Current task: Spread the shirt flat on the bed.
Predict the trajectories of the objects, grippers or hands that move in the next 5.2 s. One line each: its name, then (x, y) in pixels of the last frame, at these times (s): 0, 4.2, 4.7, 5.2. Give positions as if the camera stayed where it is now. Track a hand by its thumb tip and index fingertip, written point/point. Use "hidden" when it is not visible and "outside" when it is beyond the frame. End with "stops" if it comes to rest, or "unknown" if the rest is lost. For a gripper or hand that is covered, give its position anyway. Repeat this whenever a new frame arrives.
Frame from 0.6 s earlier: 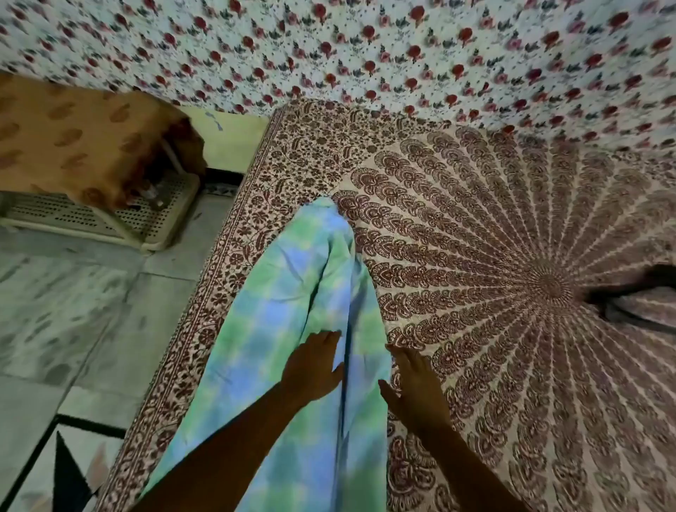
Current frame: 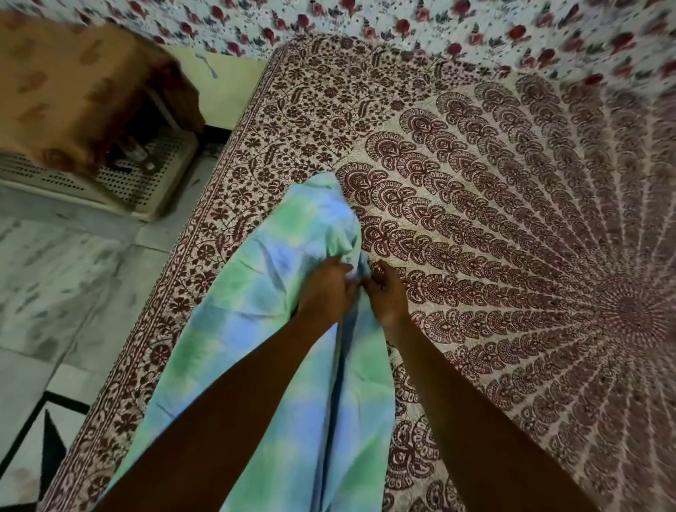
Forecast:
green and blue plaid shirt: (290, 359) hidden hidden outside

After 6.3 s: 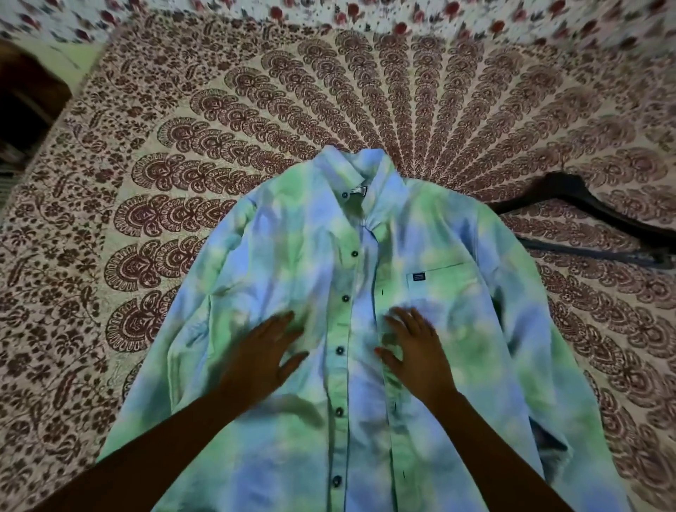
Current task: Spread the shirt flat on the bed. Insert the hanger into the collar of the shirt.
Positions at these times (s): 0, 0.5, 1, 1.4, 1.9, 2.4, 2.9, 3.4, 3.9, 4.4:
green and blue plaid shirt: (365, 369) (363, 324) (362, 322) (362, 320) (359, 335) (359, 339) (356, 348) (351, 373) (355, 363) (359, 356)
left hand: (307, 348)/(303, 331) (348, 212)/(351, 197) (350, 189)/(356, 182) (342, 198)/(349, 182) (323, 339)/(335, 306) (335, 372)/(330, 334) outside/(158, 493) outside/(143, 510) outside outside
right hand: (375, 351)/(384, 333) (368, 221)/(369, 208) (373, 192)/(370, 170) (376, 212)/(381, 189) (378, 314)/(376, 303) (363, 348)/(361, 326) outside outside outside outside

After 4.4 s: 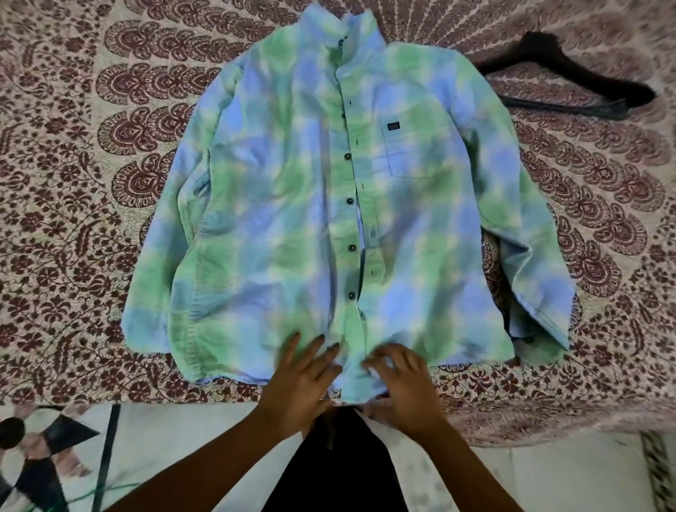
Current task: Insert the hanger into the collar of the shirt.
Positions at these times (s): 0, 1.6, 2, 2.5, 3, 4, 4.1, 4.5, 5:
left hand: (326, 404)/(331, 374) (367, 342)/(370, 338) (207, 366)/(188, 340) (235, 377)/(211, 343) (176, 386)/(172, 367) (293, 391)/(305, 364) (326, 399)/(333, 358) (336, 410)/(342, 378) (161, 292)/(147, 275)
right hand: (359, 397)/(366, 371) (502, 365)/(497, 359) (486, 387)/(487, 378) (464, 381)/(467, 366) (491, 393)/(477, 390) (381, 361)/(381, 366) (403, 345)/(405, 350) (352, 371)/(347, 365) (312, 319)/(309, 317)

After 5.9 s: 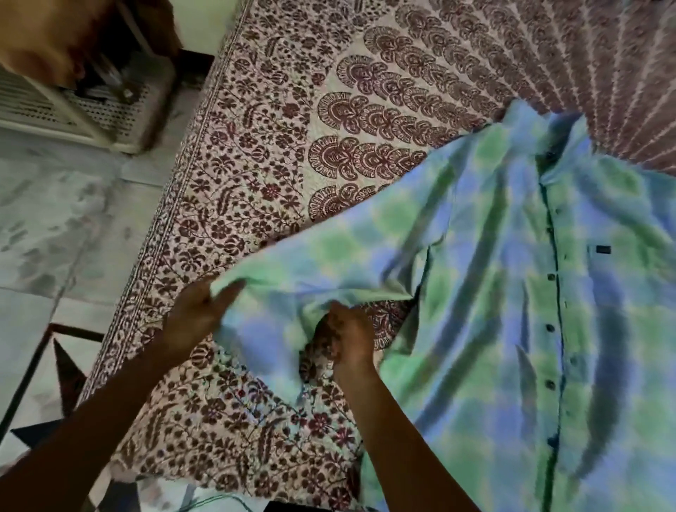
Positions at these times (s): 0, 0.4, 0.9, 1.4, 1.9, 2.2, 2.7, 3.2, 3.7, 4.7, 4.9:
green and blue plaid shirt: (551, 322) (539, 317) (528, 318) (542, 320) (586, 336) (638, 345) (610, 342) outside (655, 340) (671, 299) (671, 299)
left hand: (251, 283)/(241, 305) (185, 366)/(185, 345) (182, 377)/(176, 343) (239, 363)/(227, 297) (397, 362)/(392, 319) (663, 352)/(643, 311) outside outside outside outside outside
right hand: (326, 307)/(333, 315) (311, 326)/(310, 321) (368, 285)/(365, 302) (402, 271)/(425, 267) (426, 297)/(420, 278) (667, 340)/(644, 317) outside outside outside outside outside

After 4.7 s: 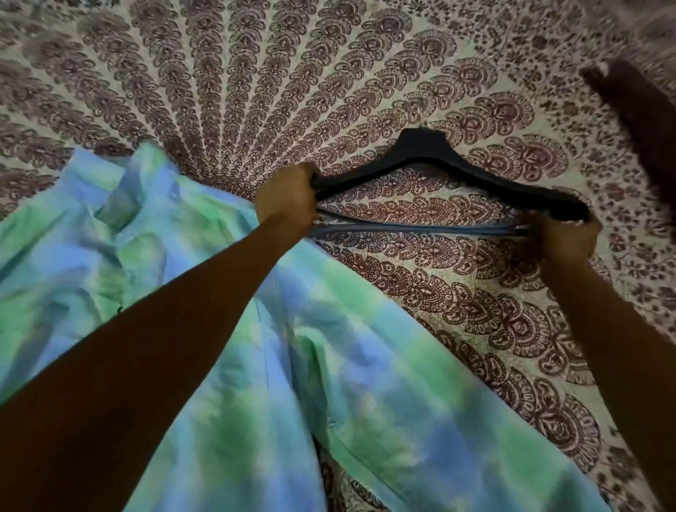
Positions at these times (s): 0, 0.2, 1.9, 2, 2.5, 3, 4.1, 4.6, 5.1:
green and blue plaid shirt: (169, 401) (169, 401) (151, 374) (167, 377) (113, 374) (54, 364) (116, 364) (139, 360) (85, 350)
black clothes hanger: (423, 150) (436, 100) (248, 51) (264, 54) (190, 64) (130, 114) (21, 132) (5, 138) (81, 170)
left hand: (300, 181)/(315, 170) (266, 156)/(289, 131) (86, 223)/(128, 209) (107, 235)/(132, 227) outside/(15, 184) outside (75, 160)/(93, 128) (81, 192)/(101, 160) (158, 236)/(183, 226)
right hand: (533, 211)/(575, 210) (549, 203)/(586, 203) (379, 153)/(372, 127) (372, 86)/(377, 59) (250, 155)/(264, 137) (201, 165)/(210, 147) (192, 172)/(180, 174) (207, 183)/(196, 194) (138, 123)/(127, 125)

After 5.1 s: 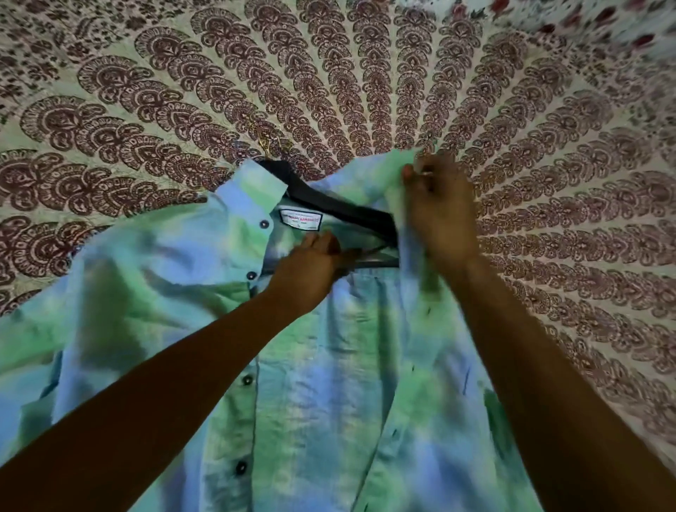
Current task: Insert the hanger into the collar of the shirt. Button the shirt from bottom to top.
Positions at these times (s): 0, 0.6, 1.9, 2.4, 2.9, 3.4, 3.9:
green and blue plaid shirt: (312, 380) (300, 381) (290, 379) (297, 378) (300, 377) (298, 375) (314, 376)
black clothes hanger: (287, 182) (283, 176) (283, 175) (307, 170) (315, 166) (311, 168) (309, 170)
left hand: (357, 266)/(361, 252) (351, 203)/(339, 186) (258, 203)/(225, 176) (266, 138)/(262, 171) (236, 123)/(231, 118) (269, 243)/(266, 240) (294, 269)/(287, 242)
right hand: (405, 165)/(406, 169) (422, 219)/(430, 248) (313, 200)/(341, 172) (312, 184)/(321, 157) (316, 184)/(326, 166) (310, 185)/(341, 137) (346, 227)/(336, 234)

